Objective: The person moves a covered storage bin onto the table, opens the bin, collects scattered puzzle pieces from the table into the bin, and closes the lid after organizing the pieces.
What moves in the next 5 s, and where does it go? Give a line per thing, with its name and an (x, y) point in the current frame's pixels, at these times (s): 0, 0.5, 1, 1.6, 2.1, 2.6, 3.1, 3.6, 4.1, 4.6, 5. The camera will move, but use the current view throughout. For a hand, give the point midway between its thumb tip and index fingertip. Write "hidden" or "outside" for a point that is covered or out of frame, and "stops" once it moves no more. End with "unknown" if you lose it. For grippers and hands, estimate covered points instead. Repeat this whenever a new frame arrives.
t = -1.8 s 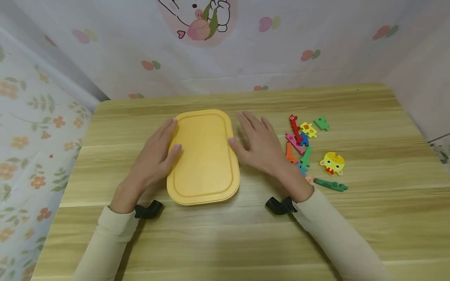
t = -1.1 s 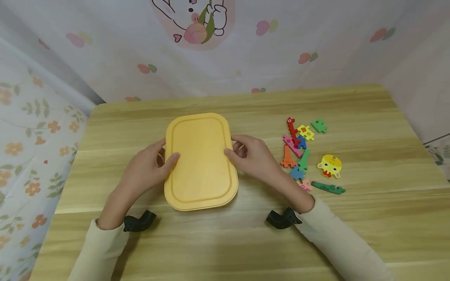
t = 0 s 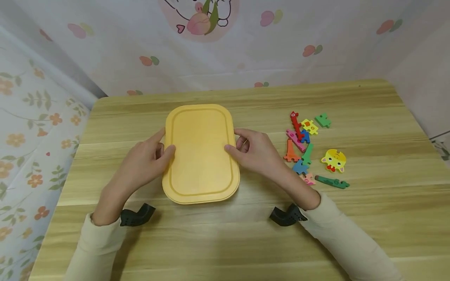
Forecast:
yellow plastic bin lid: (201, 153) (196, 148) (179, 151) (148, 162) (137, 167) (129, 172) (139, 173) (143, 174) stops
left hand: (177, 135) (173, 130) (152, 134) (121, 147) (112, 155) (106, 161) (114, 160) (117, 166) (123, 162) (155, 148) (168, 145)

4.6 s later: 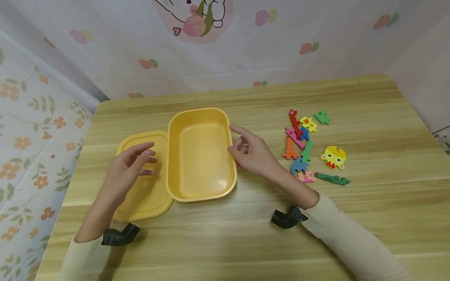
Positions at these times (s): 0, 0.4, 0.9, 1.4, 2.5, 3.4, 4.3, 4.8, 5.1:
small light pink puzzle piece: (307, 176) (307, 176) (307, 176) (307, 176) (307, 176) (307, 176) (305, 176) (300, 168) (291, 163)
left hand: (154, 148) (167, 145) (170, 148) stops
right hand: (230, 138) (230, 138) (230, 138) (238, 140) (291, 162) (300, 171) (299, 173) (296, 170) (290, 164)

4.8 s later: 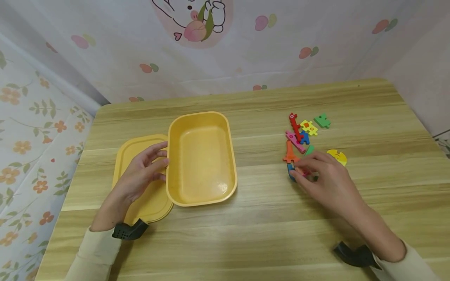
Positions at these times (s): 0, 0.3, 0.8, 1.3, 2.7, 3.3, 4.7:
small light pink puzzle piece: (300, 172) (291, 166) (282, 158) (272, 154) (238, 137) (223, 139) (219, 168)
right hand: (296, 173) (290, 168) (281, 157) (271, 148) (236, 128) (220, 134) (226, 148)

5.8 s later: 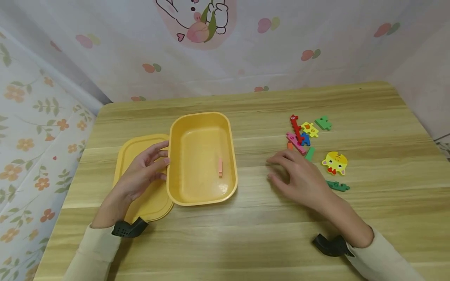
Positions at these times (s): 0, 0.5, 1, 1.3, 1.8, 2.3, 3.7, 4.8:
curved light blue puzzle piece: (294, 171) (294, 171) (297, 177) (299, 177) (297, 174) (288, 165) (254, 135) (231, 144)
right hand: (271, 171) (283, 174) (291, 177) (292, 178) (291, 176) (284, 167) (254, 130) (230, 140)

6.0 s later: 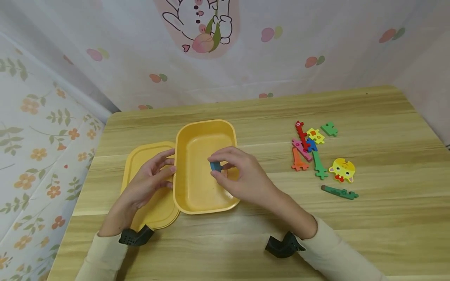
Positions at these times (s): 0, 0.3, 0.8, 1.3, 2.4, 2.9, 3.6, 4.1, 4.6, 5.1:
curved light blue puzzle piece: (216, 166) (216, 171) (221, 193) stops
right hand: (212, 170) (212, 172) (217, 168) (240, 152) (262, 138) (282, 133) (293, 142) (292, 145) (297, 146) (299, 145)

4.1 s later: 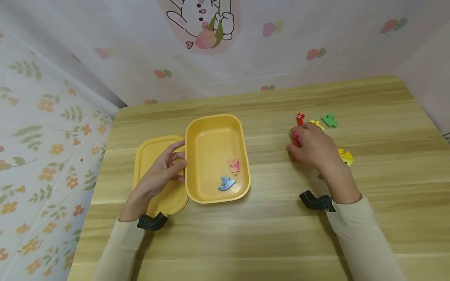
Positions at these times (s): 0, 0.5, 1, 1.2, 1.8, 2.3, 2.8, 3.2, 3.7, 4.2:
long red puzzle piece: (300, 121) (300, 121) (300, 121) (301, 129) (295, 130) (296, 127) (291, 124) (288, 123) (279, 121) (276, 122)
right hand: (292, 139) (297, 140) (299, 139) (296, 140) (304, 133) (303, 132) (294, 130) (291, 130) (283, 127) (278, 124)

